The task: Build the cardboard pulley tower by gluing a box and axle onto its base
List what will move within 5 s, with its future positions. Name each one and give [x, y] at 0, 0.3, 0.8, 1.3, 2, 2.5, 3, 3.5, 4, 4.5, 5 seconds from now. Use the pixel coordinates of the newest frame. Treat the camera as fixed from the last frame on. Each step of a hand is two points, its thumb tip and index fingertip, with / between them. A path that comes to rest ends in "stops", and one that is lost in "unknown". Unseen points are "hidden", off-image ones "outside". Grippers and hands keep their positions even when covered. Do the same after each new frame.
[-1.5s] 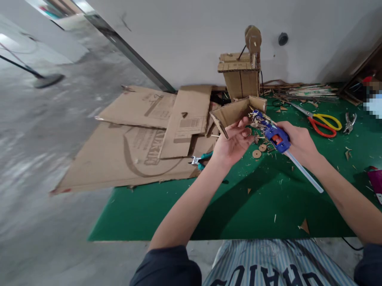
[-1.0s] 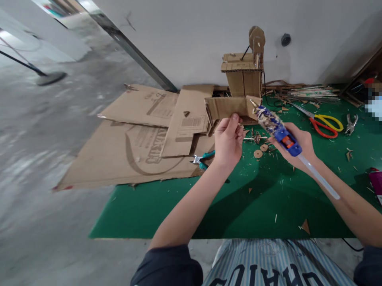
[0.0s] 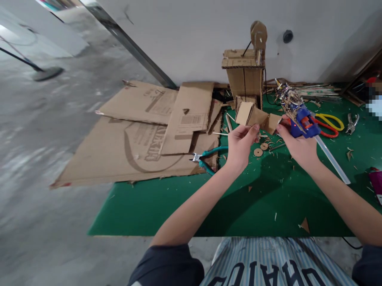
blue hot glue gun: [301, 119] [300, 119] [310, 112] [293, 125] [291, 126] [297, 122] [313, 113] [308, 115] [307, 115] [304, 120] [301, 126]
small folded cardboard box piece: [257, 118] [255, 115] [258, 118] [261, 124] [261, 123] [258, 121] [254, 119] [251, 117] stops
left hand: [260, 124]/[256, 135] [258, 122]/[254, 134] [259, 126]/[253, 134] [260, 132]/[254, 142] [259, 132]/[254, 143] [257, 130]/[248, 138] unknown
right hand: [275, 125]/[279, 121] [277, 124]/[281, 121] [289, 121]/[292, 119] [280, 136]/[293, 135] [280, 137]/[297, 134] [286, 133]/[303, 131] [292, 128]/[293, 127] [288, 131]/[295, 133] [287, 130]/[299, 134] [284, 137]/[290, 136] [280, 142]/[282, 137]

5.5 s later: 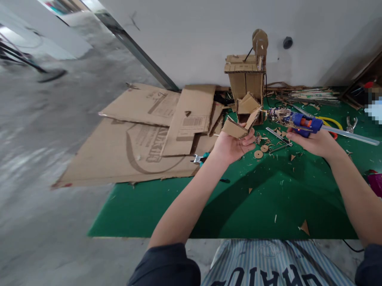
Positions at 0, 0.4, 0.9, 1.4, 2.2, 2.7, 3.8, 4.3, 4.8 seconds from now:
blue hot glue gun: [300, 120] [300, 125] [298, 129] [296, 134] [296, 133] [297, 135] stops
small folded cardboard box piece: [251, 119] [251, 120] [250, 119] [250, 118] [250, 118] [250, 118] [254, 121] [256, 122] [258, 122]
left hand: [247, 122]/[241, 133] [248, 122]/[241, 132] [244, 124]/[244, 130] [243, 124]/[242, 130] [243, 126]/[243, 130] [243, 125]/[240, 131] [247, 128]/[245, 131] [248, 129]/[246, 132] [249, 129]/[250, 134]
right hand: [284, 136]/[290, 137] [281, 140]/[289, 142] [279, 144]/[279, 140] [278, 149]/[282, 146] [278, 149]/[281, 147] [278, 152]/[285, 150] [278, 155]/[284, 148] unknown

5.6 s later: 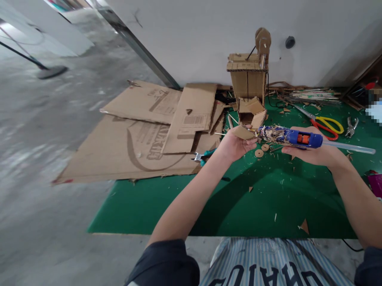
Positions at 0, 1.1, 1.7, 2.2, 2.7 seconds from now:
blue hot glue gun: [297, 137] [294, 139] [307, 117] [304, 120] [305, 121]
small folded cardboard box piece: [257, 121] [250, 117] [251, 120] [251, 122] hidden
left hand: [248, 127]/[248, 128] [242, 123]/[240, 125] [248, 125]/[243, 132] [248, 125]/[244, 133] unknown
right hand: [277, 152]/[287, 150] [278, 151]/[293, 148] [285, 131]/[292, 136] stops

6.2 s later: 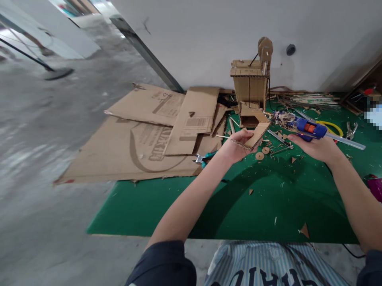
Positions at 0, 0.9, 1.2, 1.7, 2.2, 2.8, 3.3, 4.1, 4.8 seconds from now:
blue hot glue gun: [305, 126] [307, 124] [307, 124] [310, 123] [305, 129] [300, 137] stops
small folded cardboard box piece: [259, 131] [259, 131] [259, 131] [259, 130] [251, 120] [254, 121] [255, 120] [257, 122] [259, 126]
left hand: [251, 134]/[252, 137] [251, 134]/[254, 138] [251, 134]/[256, 137] [252, 134]/[255, 136] [249, 125]/[240, 135] [253, 127]/[249, 135] [257, 126]/[253, 133] [256, 127]/[256, 129] [258, 130]/[258, 135]
right hand: [285, 137]/[289, 138] [286, 135]/[295, 139] [286, 135]/[300, 142] [288, 132]/[299, 138] [309, 139]/[311, 123] [307, 141]/[304, 130] [291, 146]/[295, 140] [266, 135]/[272, 140] [267, 136]/[273, 143]

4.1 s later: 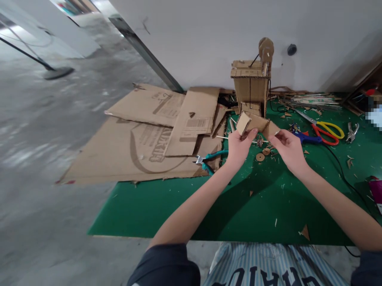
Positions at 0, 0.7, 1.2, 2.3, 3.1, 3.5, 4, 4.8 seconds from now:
small folded cardboard box piece: [258, 124] [259, 127] [258, 126] [251, 125] [260, 127] [288, 110] [288, 117] [276, 123]
left hand: [257, 129]/[257, 130] [258, 132]/[258, 136] [259, 132]/[259, 132] [261, 128]/[251, 138] [259, 133]/[252, 138] [262, 133]/[258, 125] [271, 100]/[263, 99] [246, 87]/[243, 96]
right hand: [267, 136]/[273, 141] [268, 138]/[273, 144] [267, 138]/[270, 137] [254, 133]/[258, 138] [256, 125]/[260, 137] [288, 111]/[294, 116] [289, 115]/[292, 119] [278, 122]/[283, 127]

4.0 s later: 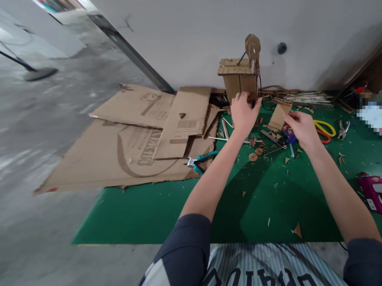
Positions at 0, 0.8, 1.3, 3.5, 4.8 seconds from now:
small folded cardboard box piece: [279, 116] [267, 122] [265, 124] [263, 124] [251, 125]
cardboard pulley tower: [241, 82] [236, 82] [229, 81] [235, 83] hidden
left hand: [262, 99]/[254, 99] [235, 86]/[232, 95] [224, 94]/[226, 99] [226, 92]/[230, 104] unknown
right hand: [280, 114]/[284, 119] [269, 121]/[275, 126] [267, 125]/[271, 130] [263, 124]/[269, 132] [265, 122]/[258, 109]

